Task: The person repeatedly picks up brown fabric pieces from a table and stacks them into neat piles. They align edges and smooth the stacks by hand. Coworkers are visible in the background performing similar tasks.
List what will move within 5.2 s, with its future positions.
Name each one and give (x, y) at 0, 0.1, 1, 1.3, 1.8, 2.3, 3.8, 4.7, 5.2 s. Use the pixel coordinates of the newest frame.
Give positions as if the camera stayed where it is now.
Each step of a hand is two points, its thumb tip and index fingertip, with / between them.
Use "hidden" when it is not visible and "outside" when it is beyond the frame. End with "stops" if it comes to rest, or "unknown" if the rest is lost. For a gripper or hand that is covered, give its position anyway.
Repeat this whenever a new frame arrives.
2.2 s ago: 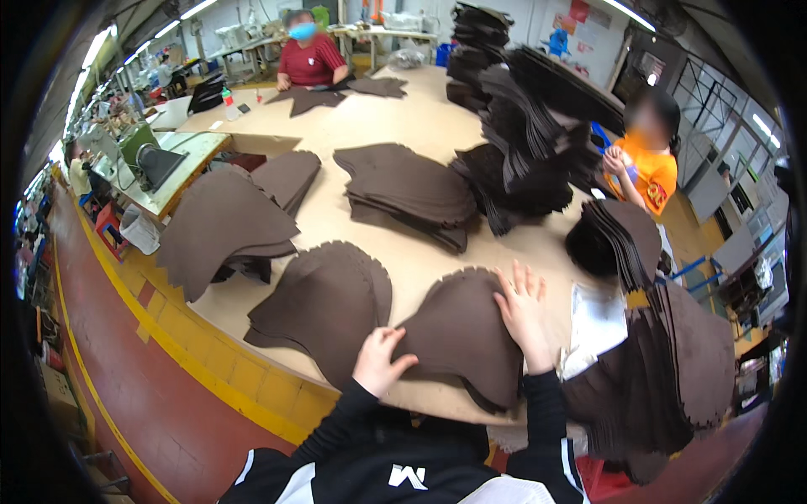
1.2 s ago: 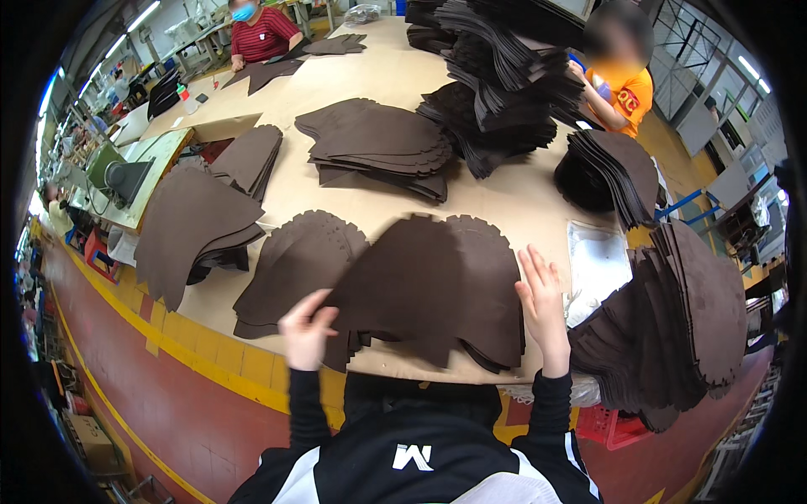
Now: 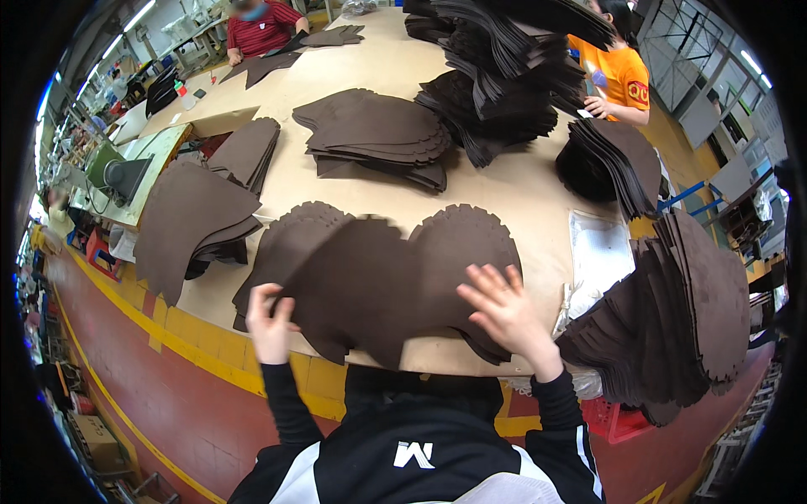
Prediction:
brown fabric piece: (353, 285) (312, 282) (299, 267) hidden hidden hidden hidden hidden hidden
brown fabric piece: (459, 267) (459, 267) (425, 274) (312, 271) (307, 273) hidden hidden hidden hidden
brown fabric piece: hidden hidden hidden (456, 266) (455, 268) (323, 269) hidden hidden hidden
brown fabric piece: hidden hidden hidden hidden hidden (458, 259) (314, 281) (307, 273) hidden
brown fabric piece: hidden hidden hidden hidden hidden hidden (454, 267) (455, 270) (311, 279)
left hand: (289, 299)/(280, 288) (254, 306)/(243, 293) (348, 299)/(339, 300) (250, 294)/(236, 285) (408, 312)/(388, 287) (271, 301)/(261, 276) (251, 298)/(239, 277) (397, 296)/(384, 292) (264, 297)/(253, 288)
right hand: (475, 317)/(464, 287) (447, 334)/(430, 308) (506, 293)/(504, 260) (438, 310)/(422, 283) (505, 266)/(507, 234) (459, 328)/(444, 296) (439, 300)/(425, 268) (483, 249)/(487, 209) (433, 274)/(423, 245)

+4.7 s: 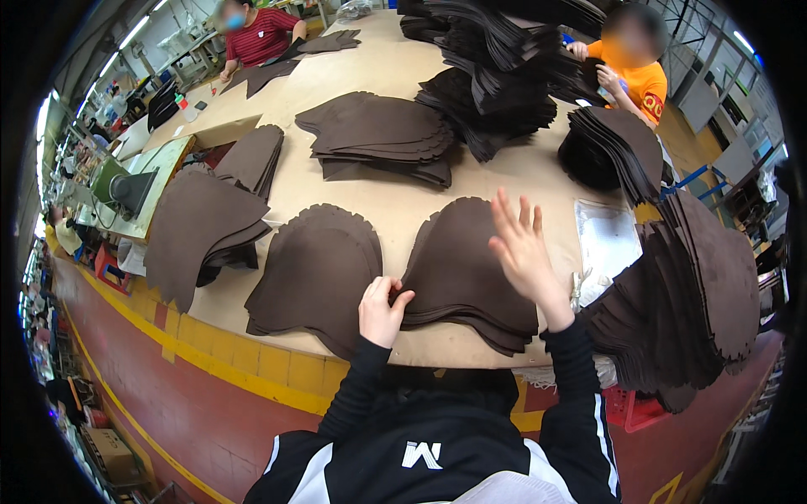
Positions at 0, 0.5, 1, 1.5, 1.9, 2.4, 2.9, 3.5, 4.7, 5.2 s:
brown fabric piece: (464, 265) (322, 280) (322, 280) hidden hidden hidden hidden hidden hidden hidden
brown fabric piece: hidden (467, 263) (466, 263) (319, 273) (319, 273) hidden hidden hidden hidden hidden
brown fabric piece: hidden hidden hidden (466, 260) (466, 264) (346, 263) (317, 273) hidden hidden hidden
brown fabric piece: hidden hidden hidden hidden hidden (470, 259) (467, 265) (322, 267) hidden hidden
left hand: (408, 293)/(395, 289) (276, 300)/(265, 291) (416, 296)/(399, 280) (255, 291)/(239, 281) (420, 302)/(403, 279) (287, 288)/(277, 283) (428, 304)/(402, 276) (252, 294)/(235, 282) (316, 294)/(305, 278) (440, 301)/(430, 279)
right hand: (491, 241)/(492, 202) (443, 269)/(432, 241) (503, 215)/(506, 183) (448, 279)/(435, 253) (485, 197)/(482, 173) (450, 307)/(433, 280) (479, 195)/(476, 172) (438, 281)/(423, 260) (443, 264)/(432, 238) (519, 243)/(517, 212)

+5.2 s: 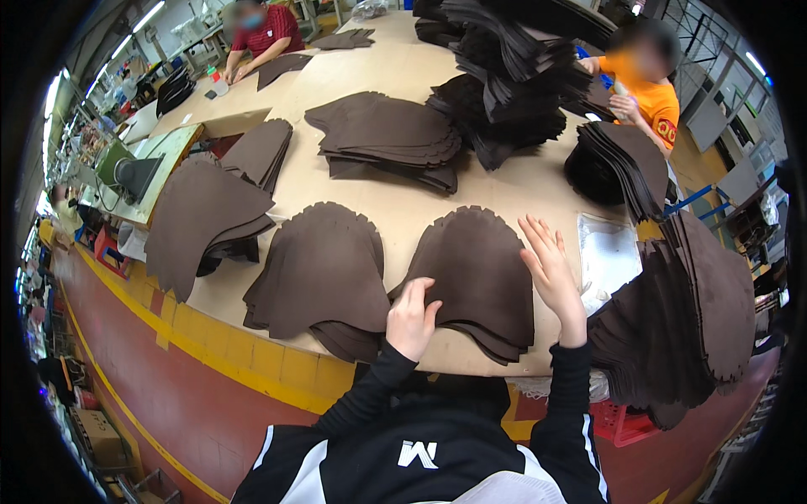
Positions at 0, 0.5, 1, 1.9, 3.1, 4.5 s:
brown fabric piece: hidden (466, 270) (475, 274) (320, 270) hidden hidden
brown fabric piece: hidden hidden hidden (470, 275) (320, 275) hidden
brown fabric piece: hidden hidden hidden hidden (469, 273) (323, 273)
left hand: (439, 306)/(430, 283) (293, 284)/(280, 263) (434, 306)/(421, 279) (431, 310)/(411, 273) (424, 304)/(405, 279) (435, 309)/(426, 283)
right hand: (521, 253)/(521, 223) (456, 286)/(442, 265) (529, 244)/(528, 218) (497, 222)/(494, 198) (515, 230)/(516, 204) (527, 280)/(534, 255)

